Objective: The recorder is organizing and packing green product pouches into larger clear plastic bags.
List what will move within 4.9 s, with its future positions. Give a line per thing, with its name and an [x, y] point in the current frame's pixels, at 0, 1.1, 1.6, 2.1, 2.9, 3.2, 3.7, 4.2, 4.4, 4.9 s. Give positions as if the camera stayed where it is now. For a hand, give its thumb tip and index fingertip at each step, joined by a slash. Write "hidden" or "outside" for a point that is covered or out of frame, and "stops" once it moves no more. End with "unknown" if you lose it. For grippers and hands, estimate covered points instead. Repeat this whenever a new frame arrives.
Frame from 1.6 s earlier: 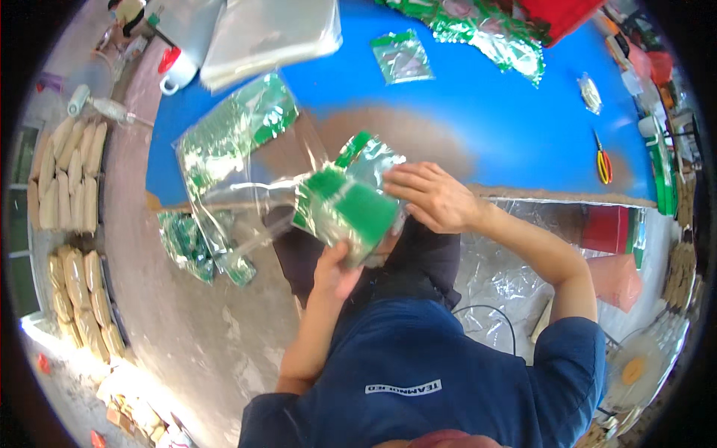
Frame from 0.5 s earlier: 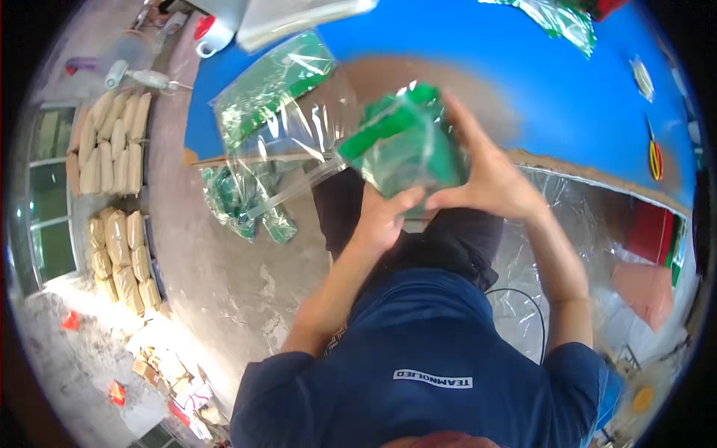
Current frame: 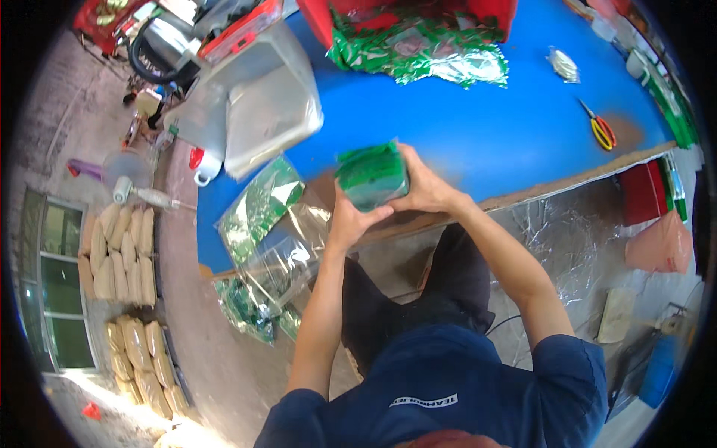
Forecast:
stack of green pouches: [372, 176] [355, 216] [400, 246] [408, 161] [354, 189] [307, 186] [297, 183] [299, 180] [300, 182] [306, 174]
large clear plastic bag with green pouches: [274, 230] [274, 230] [274, 230] [282, 226] [290, 210] [304, 213] [326, 200] [330, 202] [327, 209] [334, 210]
left hand: [390, 210]/[359, 168] [349, 248]/[350, 207] [381, 256]/[359, 224] [293, 277]/[277, 250] [319, 206]/[314, 199] [352, 191]/[341, 182] [254, 202]/[260, 191] [279, 221]/[266, 191] [292, 232]/[272, 193] [296, 229]/[274, 180]
right hand: [389, 204]/[392, 139] [384, 198]/[350, 263] [412, 259]/[412, 198] [416, 180]/[446, 131] [353, 184]/[356, 174] [323, 196]/[313, 191] [297, 188]/[331, 173] [315, 227]/[332, 187] [325, 230]/[326, 206] [367, 196]/[357, 188]

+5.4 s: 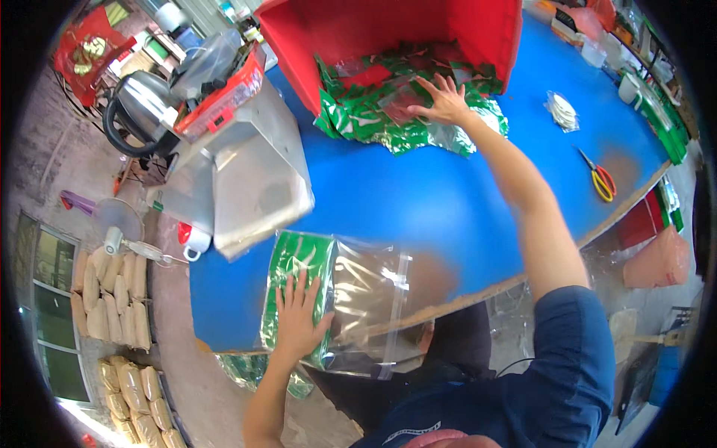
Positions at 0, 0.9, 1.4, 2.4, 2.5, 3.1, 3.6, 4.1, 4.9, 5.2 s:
stack of green pouches: [305, 258] [235, 270] stops
large clear plastic bag with green pouches: [333, 302] [246, 308] stops
loose pile of green pouches: [448, 118] [415, 217] [419, 215] [412, 221] [419, 218] [430, 206] [429, 205] [439, 209] [454, 190] [454, 190]
stack of green pouches: hidden hidden [345, 334] [327, 337] [321, 344] [339, 338] [305, 347] [333, 340] [407, 383] [359, 334]
left hand: [331, 315]/[315, 279] [347, 338]/[365, 342] [358, 351]/[351, 337] [331, 357]/[319, 341] [323, 360]/[311, 346] [355, 357]/[345, 343] [333, 366]/[324, 353] [351, 359]/[343, 337] [388, 377]/[388, 367] [373, 353]/[369, 329]
right hand: [409, 114]/[417, 80] [374, 316]/[373, 279] [409, 317]/[388, 296] [343, 315]/[347, 283] [360, 317]/[351, 283] [377, 288]/[379, 255] [368, 289]/[373, 250] [373, 283]/[368, 261] [403, 357]/[397, 350] [426, 294]/[413, 277]

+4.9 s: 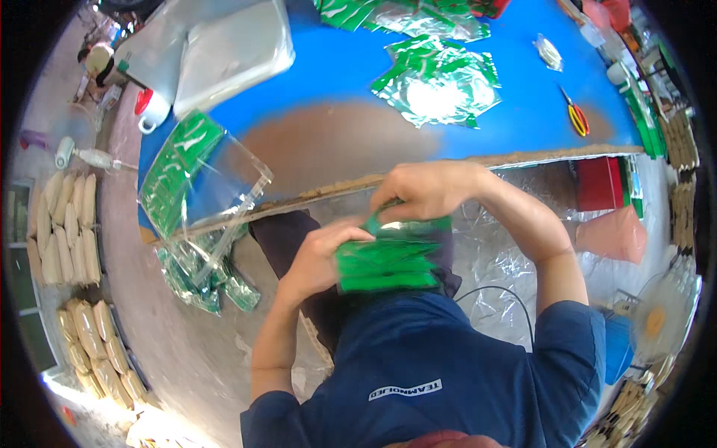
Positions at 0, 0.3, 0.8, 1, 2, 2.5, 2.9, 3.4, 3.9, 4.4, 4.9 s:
loose pile of green pouches: [437, 82] [437, 82] [437, 82] [448, 72] [445, 79] [446, 70] [444, 68] [451, 66] [447, 62] [472, 60] [472, 60]
stack of green pouches: [389, 258] [331, 204] [337, 193] [345, 199] [344, 205] [346, 198] [331, 206] [337, 193] [332, 200] [330, 190] [328, 190]
left hand: [366, 249]/[368, 235] [346, 226]/[341, 202] [350, 221]/[342, 196] [355, 230]/[347, 203] [356, 239]/[351, 212] [356, 228]/[354, 206] [343, 236]/[339, 213] [343, 225]/[341, 202] [344, 228]/[339, 205] [335, 222]/[333, 202] [335, 227]/[332, 205]
right hand: [388, 221]/[379, 217] [409, 167]/[397, 145] [391, 201]/[389, 190] [463, 101]/[474, 88] [429, 168]/[436, 127] [434, 121]/[450, 99] [404, 126]/[419, 84] [408, 100]/[419, 80] [394, 98]/[419, 67] [383, 115]/[382, 128] [413, 106]/[412, 87]

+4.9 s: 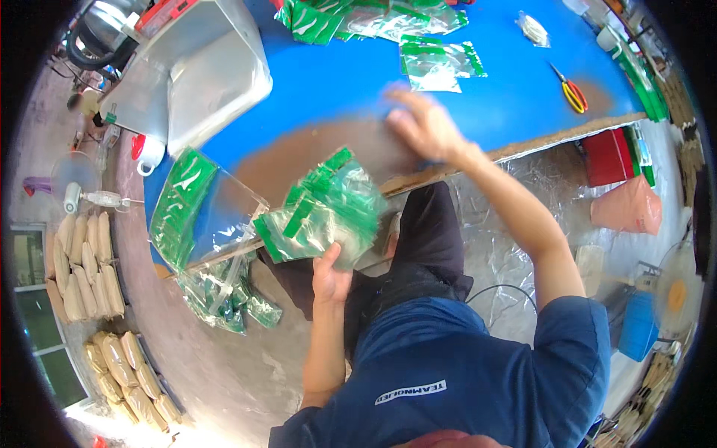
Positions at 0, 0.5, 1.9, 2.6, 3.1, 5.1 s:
stack of green pouches: [325, 211] [329, 207] [329, 168] [348, 53] [415, 73] [351, 137]
small bunch of green pouches: hidden hidden hidden [334, 171] [303, 167] hidden
left hand: [335, 246]/[331, 223] [347, 240]/[343, 218] [317, 147]/[287, 118] [345, 210]/[332, 149] [291, 192]/[297, 162] [359, 171]/[311, 108]
right hand: [391, 117]/[389, 96] [390, 84]/[407, 58] [338, 150]/[340, 102] [344, 63]/[357, 41] [410, 90]/[425, 66] [372, 166]/[370, 103]

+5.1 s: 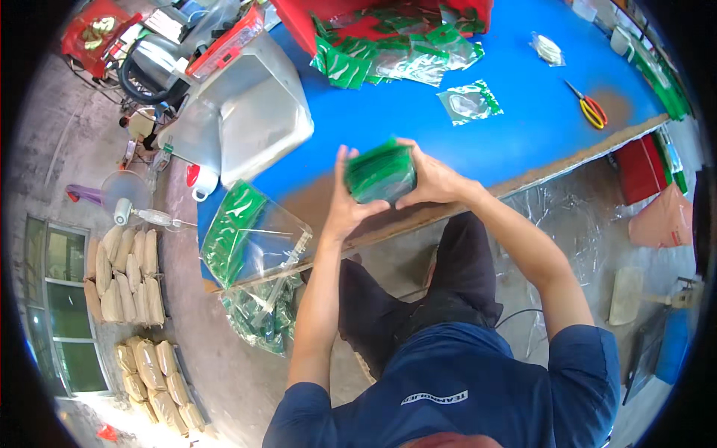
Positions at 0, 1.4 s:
stack of green pouches: [381, 175] [370, 261]
left hand: [389, 205]/[345, 149] [368, 296]/[367, 271]
right hand: [400, 200]/[395, 143] [395, 64]/[403, 43]

